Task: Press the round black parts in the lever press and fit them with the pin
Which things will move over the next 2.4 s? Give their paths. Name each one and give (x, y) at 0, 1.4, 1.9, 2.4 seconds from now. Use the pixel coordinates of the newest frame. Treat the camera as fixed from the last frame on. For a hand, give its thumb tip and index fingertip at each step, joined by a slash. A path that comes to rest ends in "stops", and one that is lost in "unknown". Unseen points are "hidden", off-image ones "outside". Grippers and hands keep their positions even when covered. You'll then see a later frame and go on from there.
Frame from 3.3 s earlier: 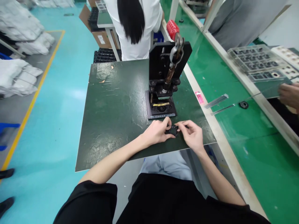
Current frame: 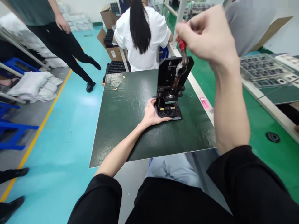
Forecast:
round black part: (168, 111) (271, 148) (282, 112) (280, 113)
left hand: (148, 119)/(134, 99) (142, 117)/(129, 99) stops

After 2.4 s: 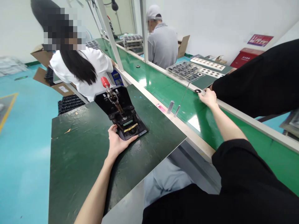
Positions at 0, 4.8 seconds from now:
round black part: (198, 91) (193, 87)
left hand: (113, 136)/(94, 125) (183, 222)/(177, 219)
right hand: (177, 94)/(181, 92) (145, 96)/(147, 99)

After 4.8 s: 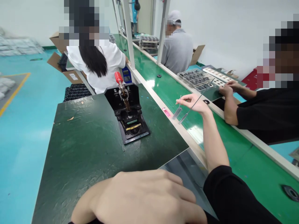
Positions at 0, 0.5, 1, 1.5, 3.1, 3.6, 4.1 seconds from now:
long thin metal pin: (180, 101) (180, 101) (189, 105) (214, 118) (175, 126) hidden (108, 126)
left hand: outside outside (160, 167)/(184, 172) (169, 144)/(177, 131) (142, 130)/(141, 132) unknown
right hand: (154, 101)/(155, 105) (155, 98)/(156, 103) (227, 69)/(212, 75) (184, 110)/(180, 123) (180, 126)/(186, 123) unknown

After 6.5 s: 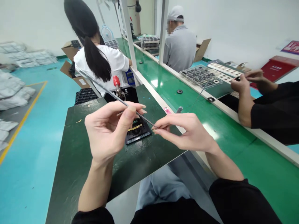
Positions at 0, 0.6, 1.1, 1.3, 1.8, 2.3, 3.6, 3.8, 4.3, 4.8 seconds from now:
round black part: (179, 91) (182, 93) (198, 106) (209, 131) (154, 144) hidden (149, 141) stops
long thin metal pin: (119, 100) (112, 87) (95, 69) (104, 71) (108, 70) (185, 126) (149, 116) (149, 116) (158, 114) (166, 128)
left hand: (114, 107)/(118, 109) (92, 103)/(101, 108) (79, 99)/(90, 106) (87, 98)/(98, 103) (92, 101)/(105, 106) (161, 137)/(160, 138) (142, 156)/(134, 144) (142, 155)/(134, 144) (139, 152)/(133, 142) (136, 153)/(130, 141)
right hand: (135, 134)/(132, 134) (160, 94)/(160, 90) (176, 107)/(174, 108) (187, 130)/(189, 129) (132, 144)/(132, 143) (162, 138)/(156, 130) (121, 126)/(120, 127) (121, 126)/(120, 127) (128, 123)/(128, 125) (136, 140)/(137, 143)

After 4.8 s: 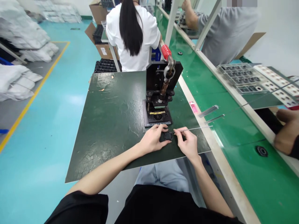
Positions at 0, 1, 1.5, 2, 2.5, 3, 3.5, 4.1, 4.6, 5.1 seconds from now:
long thin metal pin: (192, 129) (191, 129) (186, 125) (173, 120) (179, 121) (190, 132) (190, 127) (196, 132) (196, 134) (184, 126)
right hand: (154, 130)/(153, 134) (154, 131)/(152, 134) (151, 130)/(150, 134) (147, 129)/(149, 134) (149, 129)/(151, 135) (166, 127)/(161, 122) (171, 128)/(167, 121) (178, 131)/(193, 118) (168, 136)/(165, 138) (154, 130)/(151, 134)

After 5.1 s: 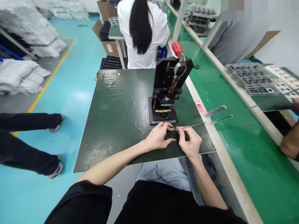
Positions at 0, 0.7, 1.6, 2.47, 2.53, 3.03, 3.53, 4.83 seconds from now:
round black part: (173, 134) (173, 135) (174, 135) (162, 114) (162, 115) (164, 116) stops
long thin metal pin: (191, 126) (189, 127) (193, 125) (243, 167) (243, 166) (237, 168) (234, 168) (189, 140)
red-handled press lever: (178, 49) (178, 49) (178, 49) (178, 49) (178, 49) (178, 49) (184, 39) (181, 51)
left hand: (153, 140)/(151, 130) (152, 140)/(151, 129) (152, 140)/(150, 130) (142, 117)/(136, 108) (142, 117)/(137, 109) (128, 97)/(125, 98) (157, 14)/(149, 34) (143, 24)/(150, 52)
right hand: (158, 129)/(156, 132) (158, 129)/(155, 132) (162, 126)/(159, 130) (212, 153)/(206, 148) (212, 154)/(206, 147) (208, 153)/(204, 146) (203, 152)/(200, 144) (155, 124)/(152, 125)

